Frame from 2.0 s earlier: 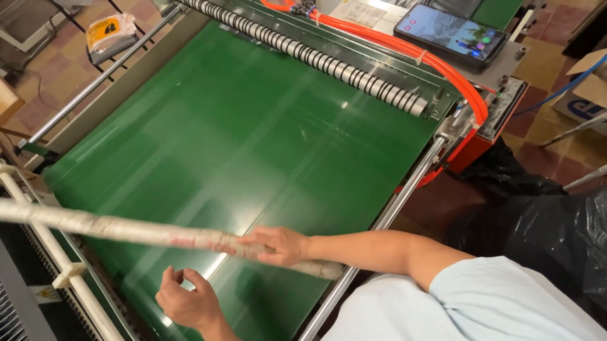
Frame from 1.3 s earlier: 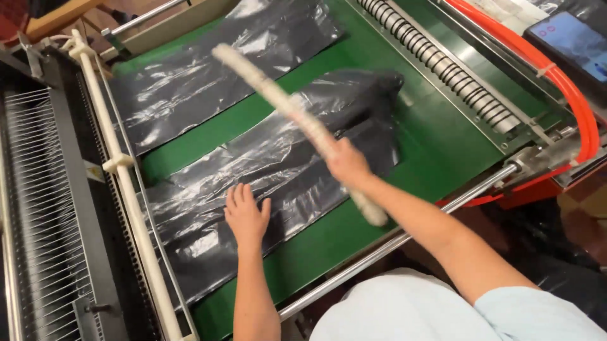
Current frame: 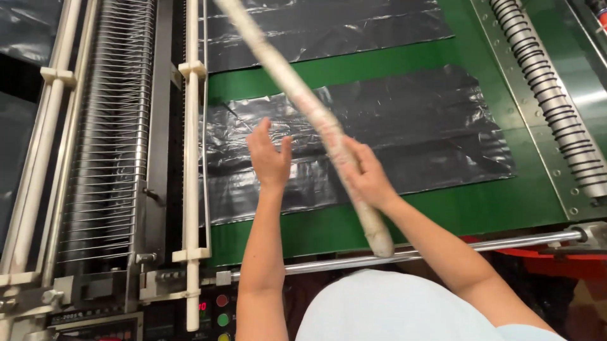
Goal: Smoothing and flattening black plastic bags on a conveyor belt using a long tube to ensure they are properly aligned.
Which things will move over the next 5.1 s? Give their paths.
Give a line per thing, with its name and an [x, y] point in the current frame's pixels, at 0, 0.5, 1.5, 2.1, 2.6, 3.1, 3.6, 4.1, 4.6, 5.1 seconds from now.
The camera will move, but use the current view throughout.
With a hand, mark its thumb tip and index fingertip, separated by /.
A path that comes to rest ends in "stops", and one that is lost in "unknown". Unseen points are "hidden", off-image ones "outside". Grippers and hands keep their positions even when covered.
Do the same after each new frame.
long white wrapped tube with red lettering: [299, 95] [253, 107] [389, 81] [237, 113] [412, 85] [425, 88] [241, 114] [355, 93] [434, 91] [278, 91]
left hand: [290, 138]/[268, 120] [272, 140]/[254, 124] [296, 140]/[279, 127] [251, 148]/[234, 127] [307, 154]/[292, 139] [311, 153]/[293, 134] [264, 147]/[233, 124] [294, 143]/[274, 129] [315, 166]/[300, 147] [264, 140]/[247, 126]
right hand: [345, 167]/[345, 138] [302, 176]/[299, 148] [388, 135]/[400, 108] [300, 184]/[293, 156] [412, 136]/[420, 115] [421, 129]/[433, 107] [304, 185]/[298, 156] [368, 145]/[371, 126] [428, 136]/[440, 115] [320, 171]/[320, 143]

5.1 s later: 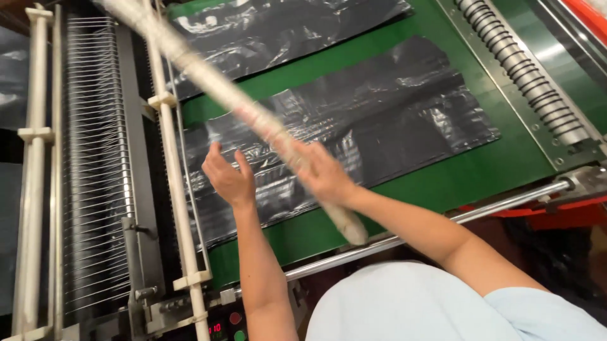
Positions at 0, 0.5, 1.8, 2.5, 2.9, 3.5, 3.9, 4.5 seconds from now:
long white wrapped tube with red lettering: [239, 104] [230, 120] [187, 138] [348, 78] [388, 75] [280, 103] [239, 117] [406, 79]
left hand: [239, 153]/[218, 143] [241, 153]/[223, 143] [226, 157]/[209, 153] [281, 163]/[267, 150] [299, 172]/[282, 156] [233, 152]/[212, 144] [243, 152]/[225, 140] [296, 176]/[282, 160]
right hand: [297, 172]/[292, 145] [284, 175]/[275, 151] [277, 194]/[264, 168] [363, 125]/[367, 104] [393, 117]/[400, 92] [316, 163]/[313, 138] [298, 173]/[293, 153] [406, 113]/[414, 92]

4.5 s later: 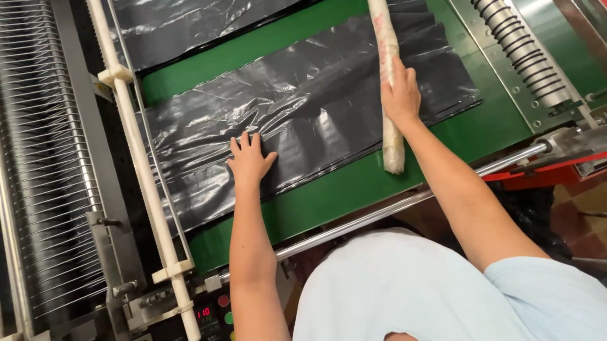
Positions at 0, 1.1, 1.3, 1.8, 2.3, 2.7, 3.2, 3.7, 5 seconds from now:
long white wrapped tube with red lettering: [386, 43] [247, 76] [354, 52] [385, 45] [178, 116] [211, 90] [382, 44] [332, 45] [389, 44]
left hand: [274, 154]/[257, 137] [232, 131]/[228, 124] [258, 136]/[249, 124] [281, 147]/[264, 128] [202, 139]/[176, 130] [225, 132]/[206, 121] [281, 152]/[259, 131] [257, 136]/[240, 119] [279, 149]/[262, 134]
right hand: [387, 81]/[394, 57] [298, 131]/[293, 108] [362, 88]/[364, 60] [385, 77]/[393, 50] [263, 174]/[250, 139] [272, 148]/[270, 126] [387, 80]/[391, 55] [340, 85]/[345, 54] [387, 83]/[392, 56]

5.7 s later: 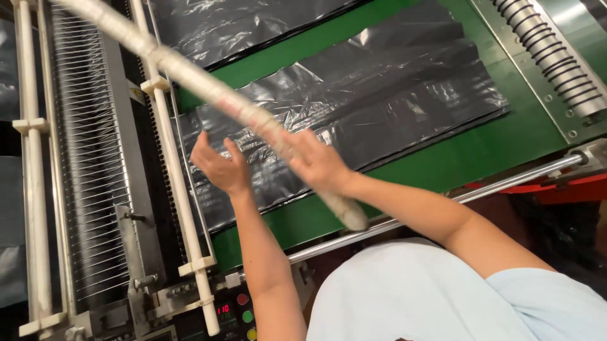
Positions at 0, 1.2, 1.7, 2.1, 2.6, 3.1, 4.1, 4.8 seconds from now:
long white wrapped tube with red lettering: [220, 97] [328, 73] [317, 73] [298, 82] [207, 104] [416, 50] [304, 69] [204, 118]
left hand: [227, 140]/[205, 132] [263, 139]/[258, 129] [260, 138]/[259, 132] [252, 132]/[253, 155] [232, 132]/[241, 156] [322, 164]/[313, 144] [317, 146]/[308, 133] [215, 141]/[206, 132]
right hand: [292, 162]/[280, 136] [352, 126]/[352, 99] [350, 124]/[347, 98] [333, 131]/[329, 105] [277, 160]/[268, 133] [421, 92]/[427, 68] [338, 122]/[335, 91] [274, 175]/[263, 147]

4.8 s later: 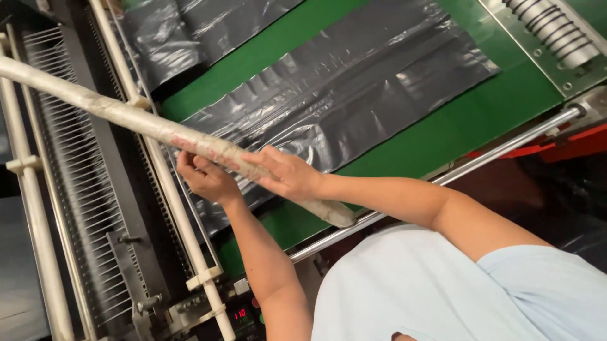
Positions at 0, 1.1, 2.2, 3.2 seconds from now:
long white wrapped tube with red lettering: [178, 137] [292, 69] [392, 33] [172, 145]
left hand: [196, 156]/[186, 149] [243, 140]/[232, 132] [284, 146]/[266, 136] [190, 168]/[170, 155]
right hand: [260, 181]/[243, 156] [315, 118]/[312, 89] [393, 65]/[398, 39] [258, 185]/[236, 162]

